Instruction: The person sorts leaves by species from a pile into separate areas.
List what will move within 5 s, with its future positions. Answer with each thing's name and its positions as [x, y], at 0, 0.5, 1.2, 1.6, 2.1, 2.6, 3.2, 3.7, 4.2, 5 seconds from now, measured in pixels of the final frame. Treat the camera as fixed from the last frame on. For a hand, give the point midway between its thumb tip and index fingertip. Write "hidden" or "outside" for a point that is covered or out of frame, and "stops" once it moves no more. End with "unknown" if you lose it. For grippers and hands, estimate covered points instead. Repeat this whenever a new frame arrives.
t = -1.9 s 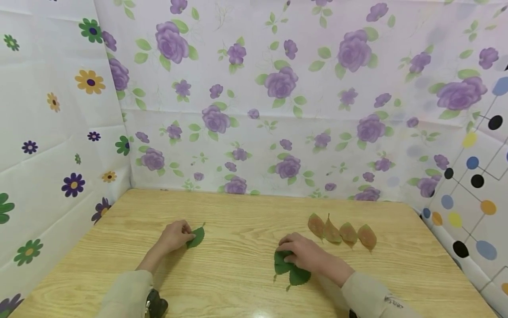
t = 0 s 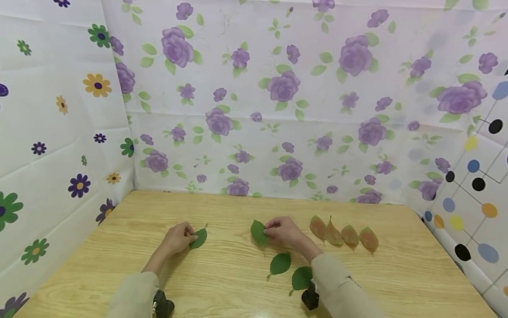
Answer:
green leaf: [260, 233] [227, 229] [217, 233] stops
left hand: [194, 234] [193, 234] [194, 234] [194, 234] [194, 233] [193, 233] [193, 232] [194, 231] [193, 230] [193, 218]
right hand: [261, 228] [231, 227] [223, 232] [222, 234] [220, 234] [220, 232] [221, 222] [251, 229] [285, 259] [298, 286]

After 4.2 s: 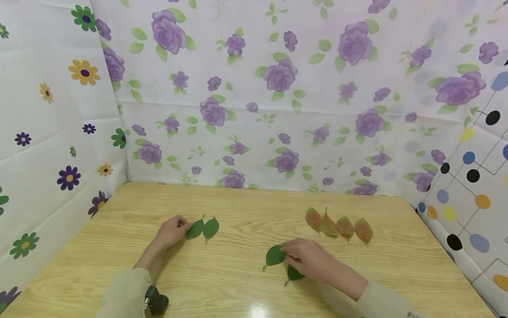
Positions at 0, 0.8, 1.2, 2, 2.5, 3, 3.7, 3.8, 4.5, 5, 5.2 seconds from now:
green leaf: [275, 255] [275, 255] [275, 255] [279, 256] [277, 256] [273, 250] [271, 251] [269, 251] [231, 228] [226, 226] [225, 227]
left hand: [188, 223] [188, 211] [231, 224] [276, 251] [276, 251] [270, 245] [266, 244] [263, 243] [225, 222] [220, 222] [221, 222]
right hand: [280, 252] [293, 278] stops

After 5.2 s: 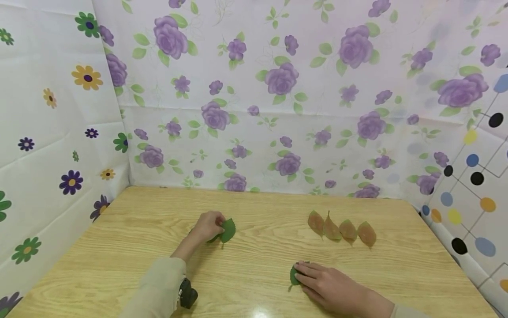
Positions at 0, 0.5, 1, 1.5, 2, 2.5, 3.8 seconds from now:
green leaf: [295, 275] [297, 274] [302, 272] [304, 269] [295, 254] [275, 236] [243, 234]
right hand: [294, 279] [296, 277] [294, 271] [294, 266] [287, 246] [271, 228] [245, 228]

